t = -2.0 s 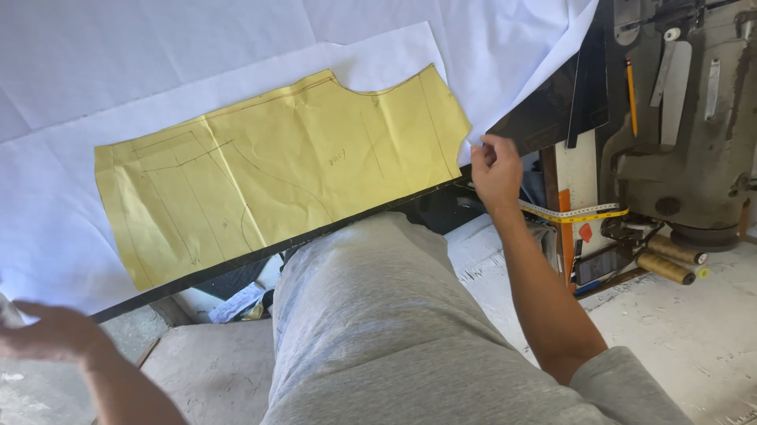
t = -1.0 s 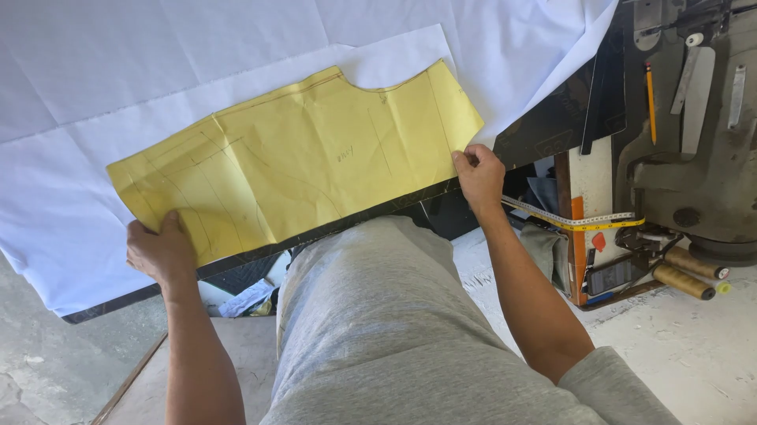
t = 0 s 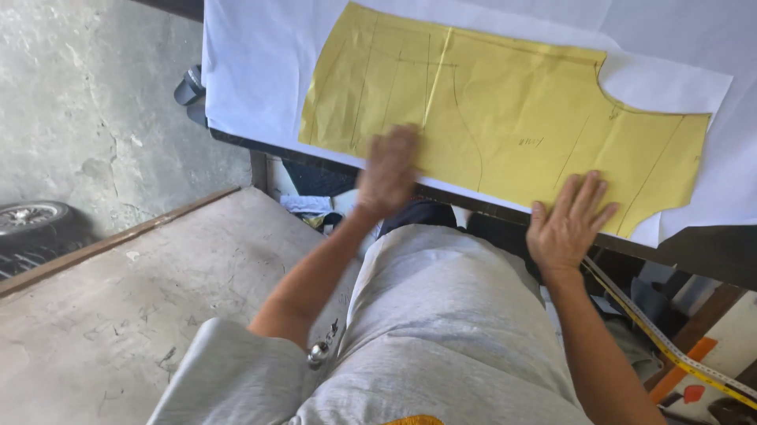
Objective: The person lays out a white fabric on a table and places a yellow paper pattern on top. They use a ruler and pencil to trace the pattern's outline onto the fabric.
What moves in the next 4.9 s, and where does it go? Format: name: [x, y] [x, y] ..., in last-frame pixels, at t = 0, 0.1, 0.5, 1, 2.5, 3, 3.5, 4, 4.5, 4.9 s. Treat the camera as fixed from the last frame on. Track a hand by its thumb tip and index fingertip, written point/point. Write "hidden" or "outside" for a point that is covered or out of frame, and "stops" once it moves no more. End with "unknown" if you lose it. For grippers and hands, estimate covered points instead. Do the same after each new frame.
large white fabric: [556, 18] [556, 18] outside outside outside outside outside stops
yellow paper pattern: [497, 118] [497, 118] [497, 118] [497, 118] [478, 120] [480, 79] [472, 72] [472, 72] [466, 69] [459, 75]
left hand: [416, 171]/[417, 138] [352, 155]/[338, 124] [200, 119]/[193, 119] [156, 94]/[155, 95] [385, 47]/[355, 5] outside [570, 48]/[592, 8] [547, 76]/[563, 9] [315, 93]/[276, 73] [308, 87]/[292, 93]
right hand: [536, 200]/[574, 171] [551, 206]/[595, 178] [549, 213]/[592, 187] [535, 205]/[579, 179] [666, 138]/[724, 110] [718, 21]/outside [567, 80]/[602, 40] [657, 154]/[727, 128] [659, 172]/[655, 189] [646, 184]/[645, 193]

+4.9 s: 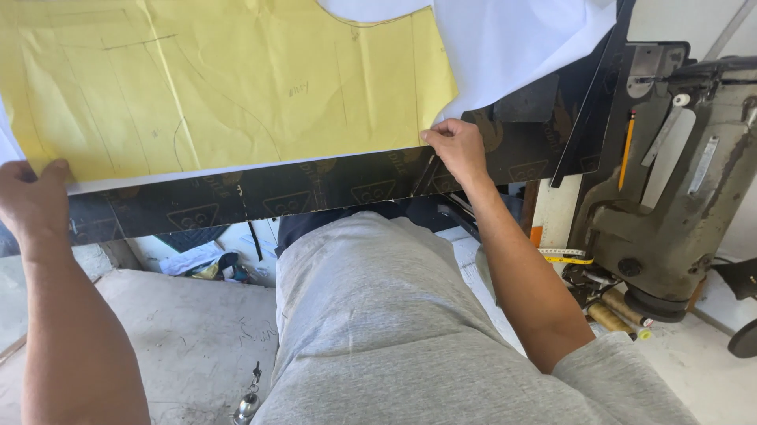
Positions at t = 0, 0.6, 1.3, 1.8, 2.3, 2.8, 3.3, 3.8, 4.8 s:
large white fabric: [485, 35] [485, 35] [485, 35] [485, 35] [485, 35] [485, 35] [485, 35] [485, 35] outside
yellow paper pattern: [231, 89] [230, 92] [272, 89] [274, 91] [238, 92] stops
rectangular dark stone weight: hidden hidden hidden hidden hidden [485, 125] [485, 125] [508, 151] [363, 81]
left hand: [62, 160]/[45, 173] [60, 170]/[47, 189] [58, 183]/[57, 188] [63, 184]/[60, 188] [114, 148]/[69, 119] [367, 89]/[353, 44] [386, 105]/[355, 47] [378, 102]/[354, 46] [357, 87]/[340, 36]
right hand: [422, 133]/[426, 140] [423, 134]/[427, 141] [423, 138]/[429, 145] [421, 139]/[426, 142] [425, 132]/[429, 141] [427, 131]/[438, 129] [510, 121]/[555, 81] [495, 168]/[529, 148] outside/[622, 0]

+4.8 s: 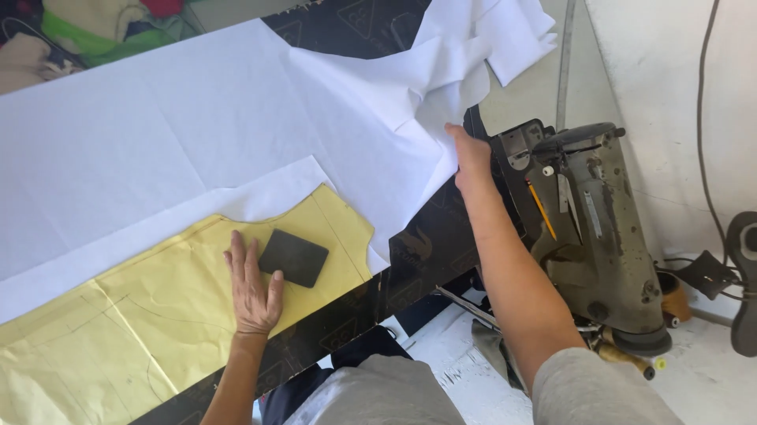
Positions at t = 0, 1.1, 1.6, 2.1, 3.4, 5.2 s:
large white fabric: [189, 165] [145, 184] [151, 193] stops
angular dark stone weight: hidden [408, 26] [416, 24] [381, 152] [95, 390] [75, 367]
left hand: [282, 272]/[256, 239] [279, 265]/[256, 237] [277, 267]/[251, 241] [128, 357]/[90, 343] [33, 401]/[12, 416] [107, 402]/[66, 399]
right hand: [443, 129]/[460, 129] [394, 67]/[398, 70] [400, 43]/[415, 27] [370, 167]/[369, 142] [104, 415]/[66, 382] [511, 249]/[521, 238]

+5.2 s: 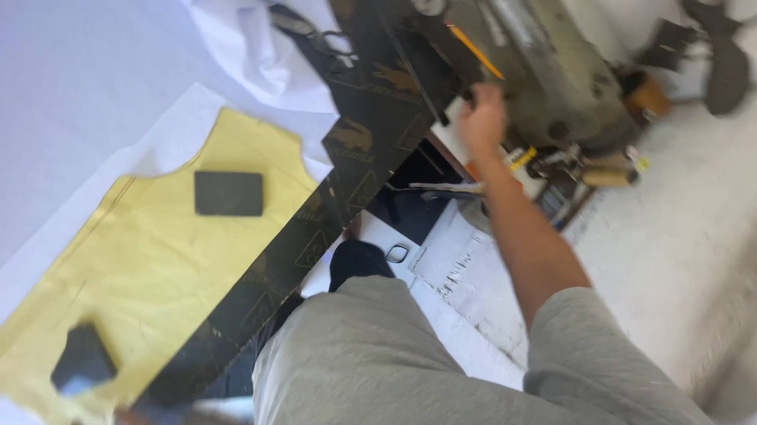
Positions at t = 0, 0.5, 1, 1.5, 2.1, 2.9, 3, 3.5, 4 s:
rectangular dark stone weight: [228, 194] [228, 194] [229, 180] [229, 183] [205, 192] stops
orange pencil: [475, 52] [478, 31] [432, 99] [342, 208] [270, 152] [334, 125] [334, 126] [334, 129] [325, 129]
long black ruler: [412, 65] [412, 65] [396, 45] [269, 165] [251, 160] [252, 154] stops
left hand: [123, 371]/[81, 379] [251, 308]/[218, 308] [260, 185]/[209, 169] [264, 189]/[209, 165] [268, 190]/[229, 157] [287, 176]/[239, 140] stops
right hand: [467, 105]/[473, 88] [482, 55]/[486, 47] [429, 123]/[438, 114] [347, 229]/[348, 218] [292, 162]/[279, 146] [329, 130]/[323, 132] [330, 132]/[322, 133] [332, 134]/[324, 134] [322, 134]/[311, 136]

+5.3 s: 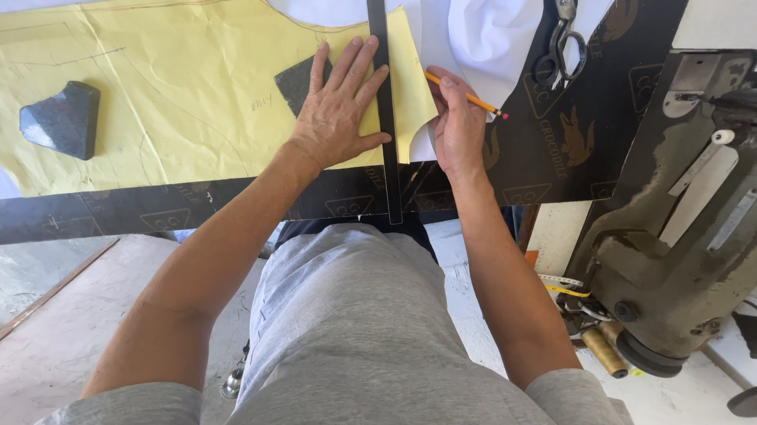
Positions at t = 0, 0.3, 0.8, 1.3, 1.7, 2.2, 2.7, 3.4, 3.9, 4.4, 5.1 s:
rectangular dark stone weight: [305, 85] [305, 85] [305, 85] [314, 97] [306, 100] [299, 111] [299, 111] [299, 111] [308, 92] [231, 132] [231, 132]
orange pencil: [465, 94] [468, 135] [450, 208] [414, 191] [373, 82] [407, 38] outside outside [352, 28] [360, 3] outside
long black ruler: [386, 104] [386, 105] [385, 108] [385, 109] [372, 113] [383, 72] [390, 113] [329, 43] [300, 35] [317, 37] [290, 31]
left hand: [390, 140]/[388, 65] [390, 140]/[387, 64] [390, 139]/[386, 64] [354, 123]/[316, 61] [357, 131]/[323, 62] [402, 138]/[377, 122] [399, 131]/[394, 123] [340, 48]/[292, 18] [337, 82]/[287, 65] [337, 39]/[273, 5] [317, 49]/outside
right hand: [445, 82]/[429, 70] [444, 121]/[431, 111] [439, 202]/[424, 210] [395, 206]/[409, 195] [360, 106]/[367, 68] [392, 66]/[387, 27] outside outside [332, 35]/[311, 29] outside outside

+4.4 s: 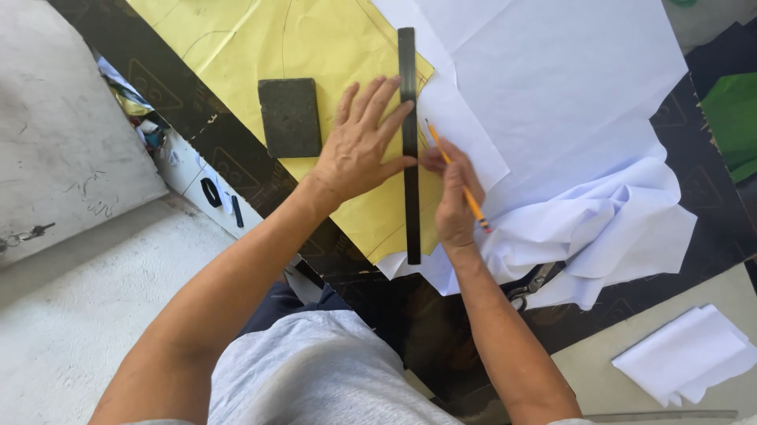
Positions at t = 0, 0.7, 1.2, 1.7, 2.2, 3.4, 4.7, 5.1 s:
orange pencil: [458, 176] [480, 113] [482, 107] [483, 111] [480, 114] [484, 126] [489, 142] [487, 153]
long black ruler: [410, 145] [401, 122] [398, 123] [391, 122] [393, 123] [407, 132] [415, 137] [413, 134]
left hand: [419, 160]/[410, 100] [401, 148]/[418, 76] [396, 143]/[419, 77] [386, 138]/[419, 77] [389, 141]/[419, 76] [414, 146]/[413, 78] [427, 138]/[398, 84] [428, 136]/[389, 88]
right hand: [455, 165]/[441, 142] [471, 101]/[462, 98] [473, 96]/[464, 90] [473, 97]/[464, 93] [471, 102]/[461, 98] [470, 118]/[458, 119] [467, 133]/[457, 137] [465, 148]/[460, 152]

